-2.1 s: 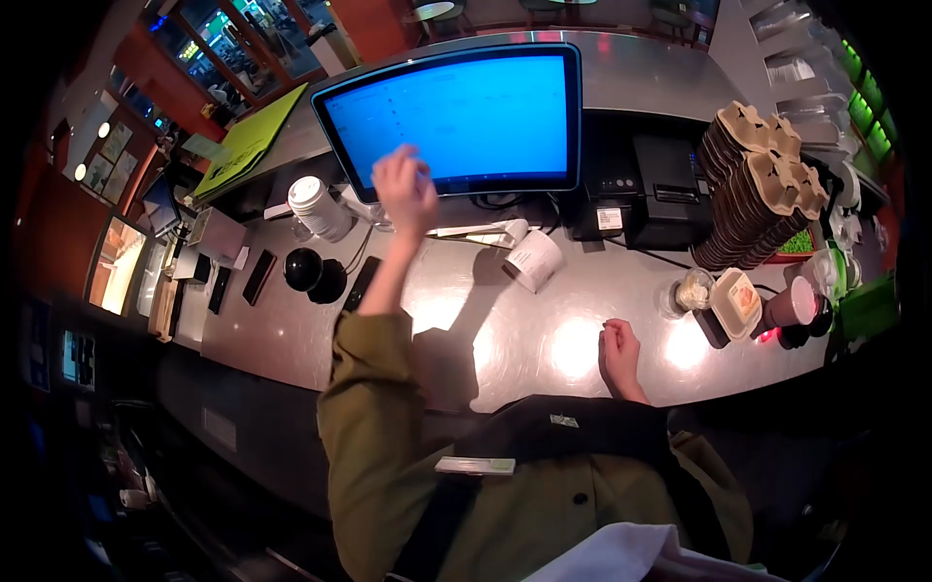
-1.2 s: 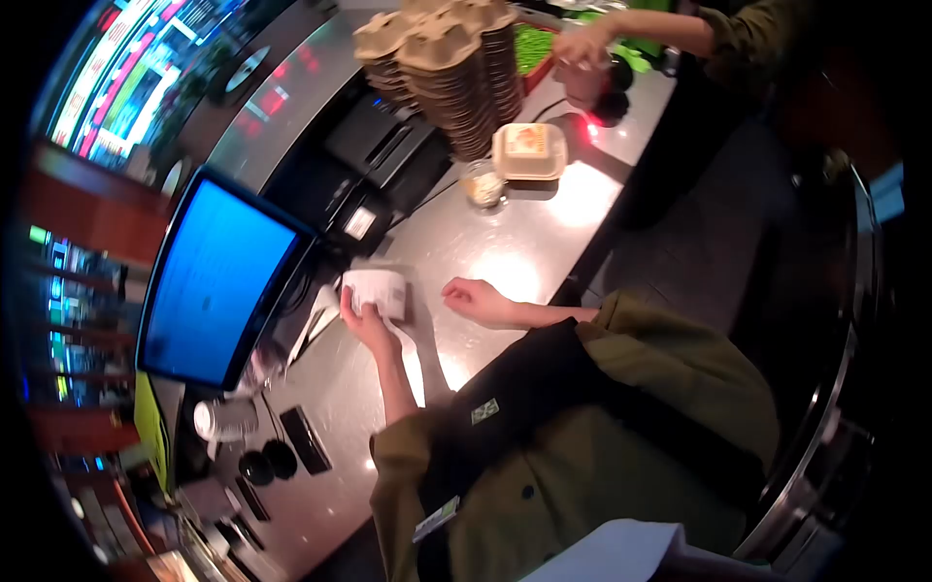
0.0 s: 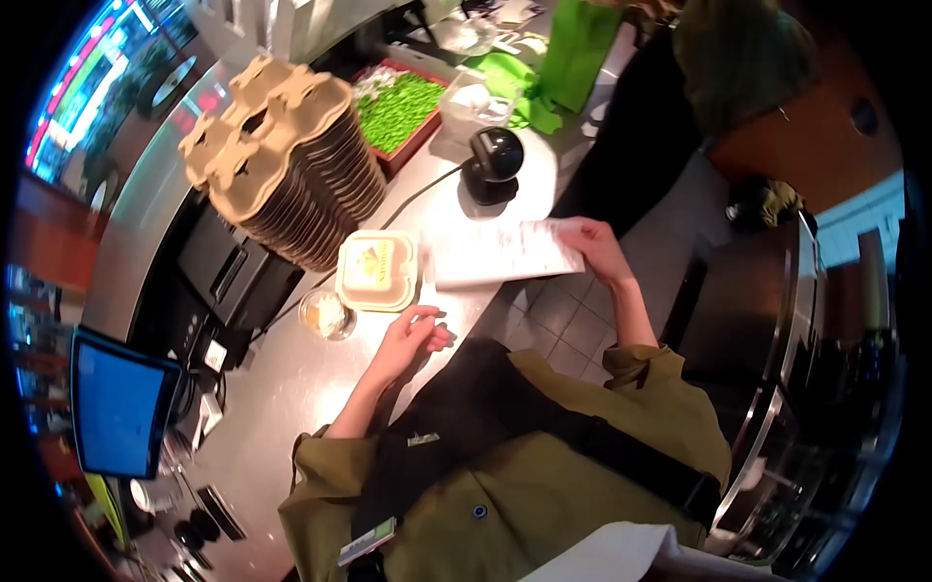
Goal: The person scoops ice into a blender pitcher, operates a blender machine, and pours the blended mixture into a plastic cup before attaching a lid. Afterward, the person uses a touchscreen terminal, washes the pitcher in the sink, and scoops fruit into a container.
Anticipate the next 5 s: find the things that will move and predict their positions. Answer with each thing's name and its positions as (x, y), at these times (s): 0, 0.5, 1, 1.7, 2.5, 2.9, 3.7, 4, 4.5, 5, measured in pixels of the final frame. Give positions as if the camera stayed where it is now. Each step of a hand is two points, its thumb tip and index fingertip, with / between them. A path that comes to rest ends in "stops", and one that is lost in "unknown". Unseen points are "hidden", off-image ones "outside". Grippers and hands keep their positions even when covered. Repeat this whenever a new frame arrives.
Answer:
white paper receipt: (507, 250) (439, 220) stops
small clear plastic cup with topping: (326, 313) (326, 313) (326, 313) (297, 322) (464, 213) hidden hidden hidden hidden hidden
left hand: (434, 326)/(444, 319) (429, 335)/(431, 326) (428, 329)/(430, 323) (331, 311)/(284, 315) (492, 233)/(434, 208) (250, 431)/(233, 383) unknown
right hand: (563, 234)/(553, 232) (489, 243)/(508, 216) (492, 241)/(508, 214) (516, 237)/(528, 219) (553, 285)/(560, 273) (509, 307)/(510, 303) (418, 430)/(426, 423) (339, 539)/(336, 526) (116, 465)/(95, 451) (178, 485)/(160, 471)

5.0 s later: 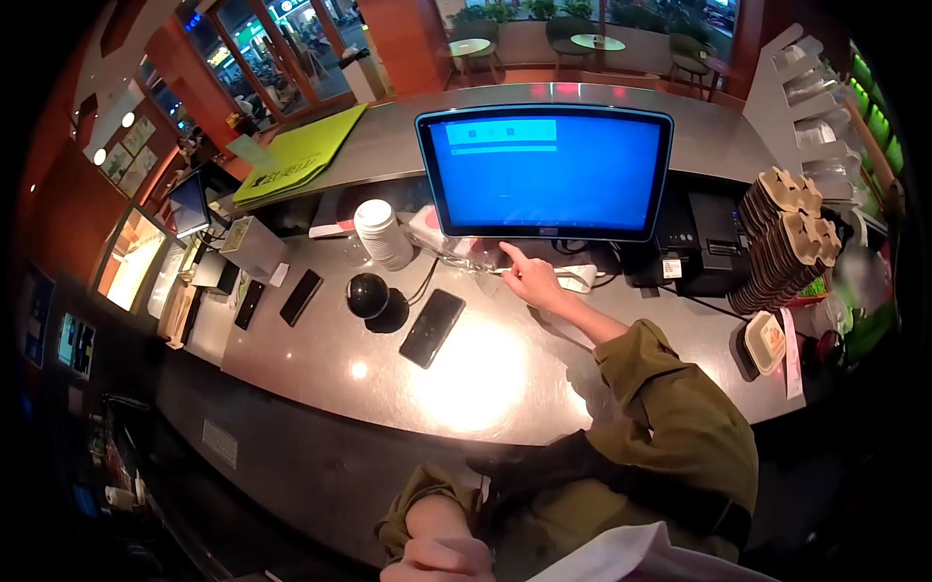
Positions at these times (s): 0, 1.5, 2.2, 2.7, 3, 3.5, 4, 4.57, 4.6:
left hand: outside (496, 380)/(500, 376) (476, 375)/(478, 369) outside outside unknown
right hand: (506, 274)/(505, 245) (503, 269)/(514, 234) (497, 357)/(494, 347) outside outside unknown

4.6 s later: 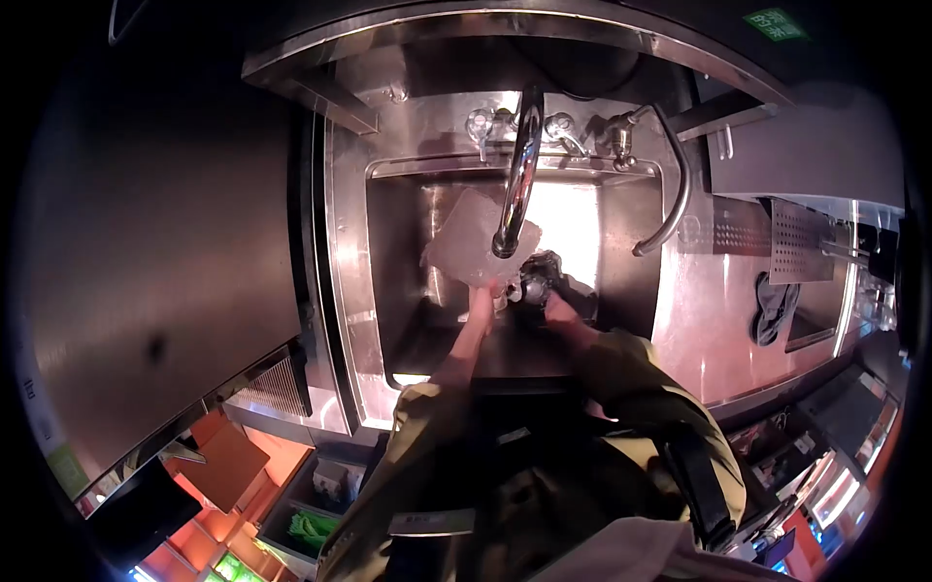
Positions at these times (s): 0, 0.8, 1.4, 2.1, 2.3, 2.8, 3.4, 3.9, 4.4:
clear blender pitcher: (479, 239) (534, 288) (531, 259) (512, 307) (498, 297) (475, 286) (487, 280) (519, 258) (743, 473)
black blender lid: (550, 282) (581, 238) (596, 244) (606, 243) (590, 266) (602, 252) (603, 237) (732, 342) (821, 520)
left hand: (496, 276)/(491, 266) (508, 298)/(493, 266) (522, 275)/(494, 251) (564, 327)/(560, 305) (563, 311)/(558, 310) (524, 305)/(505, 260) (420, 248)/(429, 268) (425, 277)/(438, 296) (721, 506)/(725, 471)
right hand: (548, 305)/(551, 297) (583, 257)/(581, 257) (603, 248)/(597, 249) (604, 255)/(603, 255) (609, 239)/(617, 225) (583, 191)/(602, 157) (549, 221)/(572, 198) (726, 319)/(718, 301) (793, 502)/(805, 506)

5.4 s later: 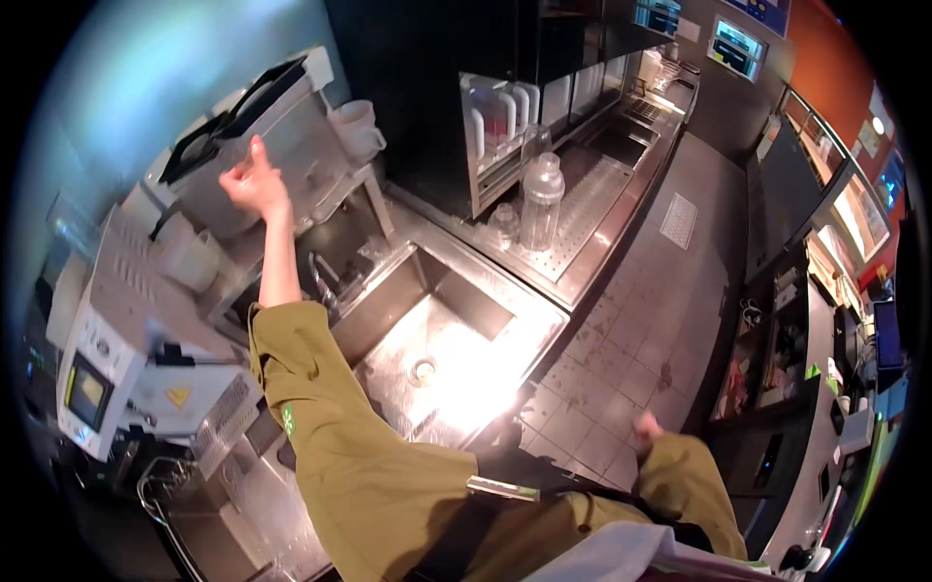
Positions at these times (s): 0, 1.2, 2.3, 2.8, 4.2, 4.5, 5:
clear container of red fruit pulp: hidden hidden (636, 75) (636, 75) (640, 67) (644, 58) (652, 53)
long metal ladle: hidden hidden hidden hidden (658, 52) (665, 46) (683, 48)
left hand: (254, 141)/(244, 169) (626, 198)/(623, 183) (705, 113)/(703, 108) (695, 82)/(695, 81) (649, 46)/(646, 46) (656, 44)/(654, 44) (676, 52)/(676, 52)
right hand: (634, 415)/(638, 416) (688, 257)/(686, 260) (731, 152)/(731, 154) (696, 72)/(694, 73) (668, 57)/(665, 54) (672, 52)/(670, 48) (685, 51)/(684, 48)

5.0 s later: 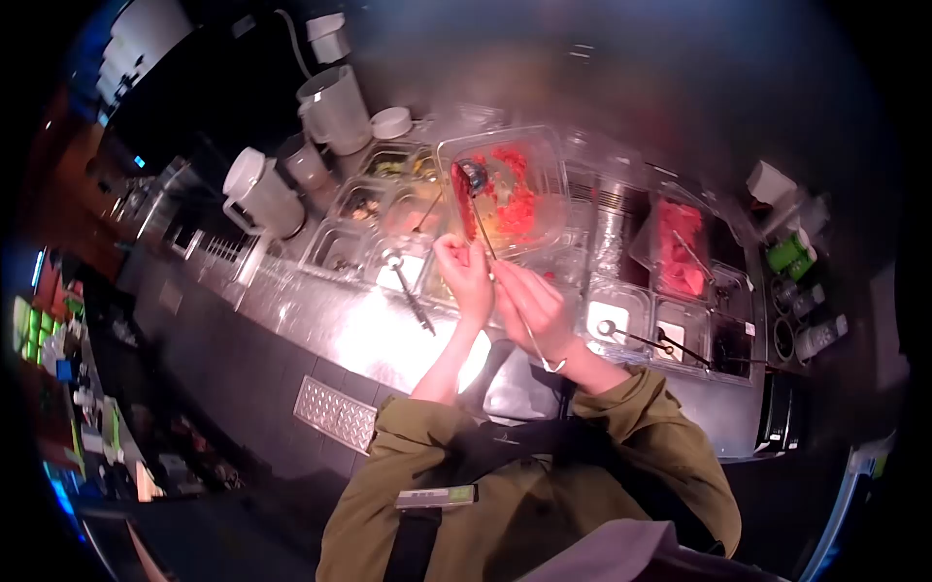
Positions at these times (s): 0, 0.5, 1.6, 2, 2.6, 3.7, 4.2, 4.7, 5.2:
clear container of red fruit pulp: (504, 191) (387, 231) (389, 234) (398, 239) (416, 252) (473, 257) (501, 247) (477, 239) (454, 240)
long metal ladle: (492, 255) (397, 293) (384, 312) (402, 321) (424, 306) (480, 296) (494, 324) (472, 312) (457, 330)
left hand: (478, 242)/(462, 243) (325, 275)/(314, 266) (312, 288)/(304, 274) (320, 284)/(313, 269) (332, 280)/(327, 264) (401, 276)/(394, 263) (420, 271)/(414, 262) (407, 273)/(403, 265) (375, 283)/(372, 274)
right hand: (507, 291)/(505, 265) (406, 341)/(393, 324) (406, 350)/(382, 338) (435, 367)/(415, 357) (465, 361)/(447, 351) (499, 326)/(481, 317) (512, 358)/(502, 348) (493, 356)/(483, 345) (478, 363)/(468, 355)

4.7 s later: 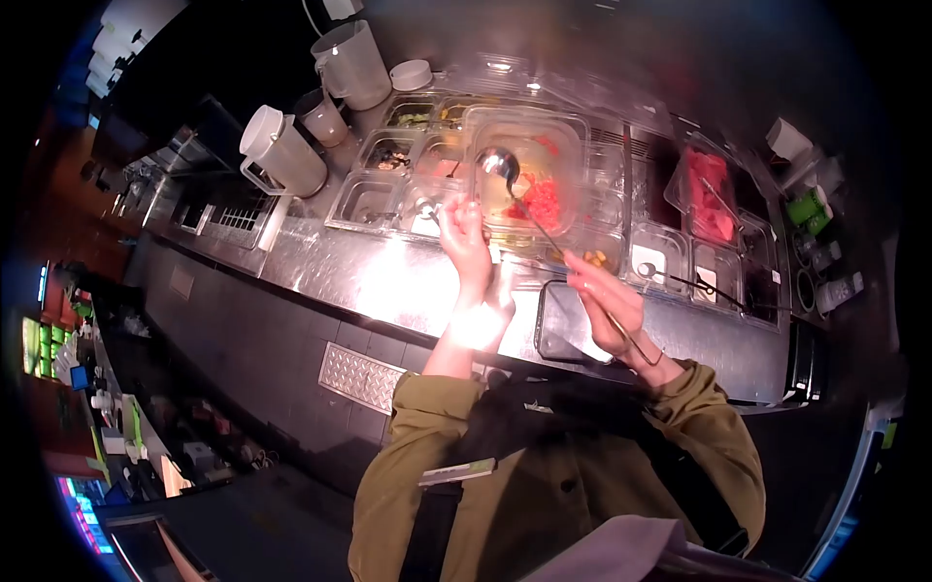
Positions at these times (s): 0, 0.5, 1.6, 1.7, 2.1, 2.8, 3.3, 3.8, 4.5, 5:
clear container of red fruit pulp: (526, 178) (502, 183) (464, 199) (472, 198) (520, 177) (657, 159) (653, 159) (672, 180) (660, 189) (660, 189)
long metal ladle: (550, 242) (534, 263) (515, 257) (518, 238) (574, 266) (666, 188) (630, 201) stops
left hand: (474, 205)/(468, 197) (441, 216)/(435, 207) (411, 229)/(402, 216) (418, 228)/(409, 216) (470, 197)/(463, 190) (618, 155)/(610, 153) (620, 139)/(617, 138) (655, 151)/(656, 151) (623, 118)/(625, 111) (389, 471)/(387, 474)
right hand: (587, 282)/(577, 270) (570, 291)/(561, 282) (541, 284)/(526, 269) (552, 285)/(537, 271) (610, 310)/(599, 290) (675, 219)/(676, 200) (674, 199)/(683, 174) (709, 236)/(710, 204) (706, 229)/(709, 196) (644, 216)/(638, 196)

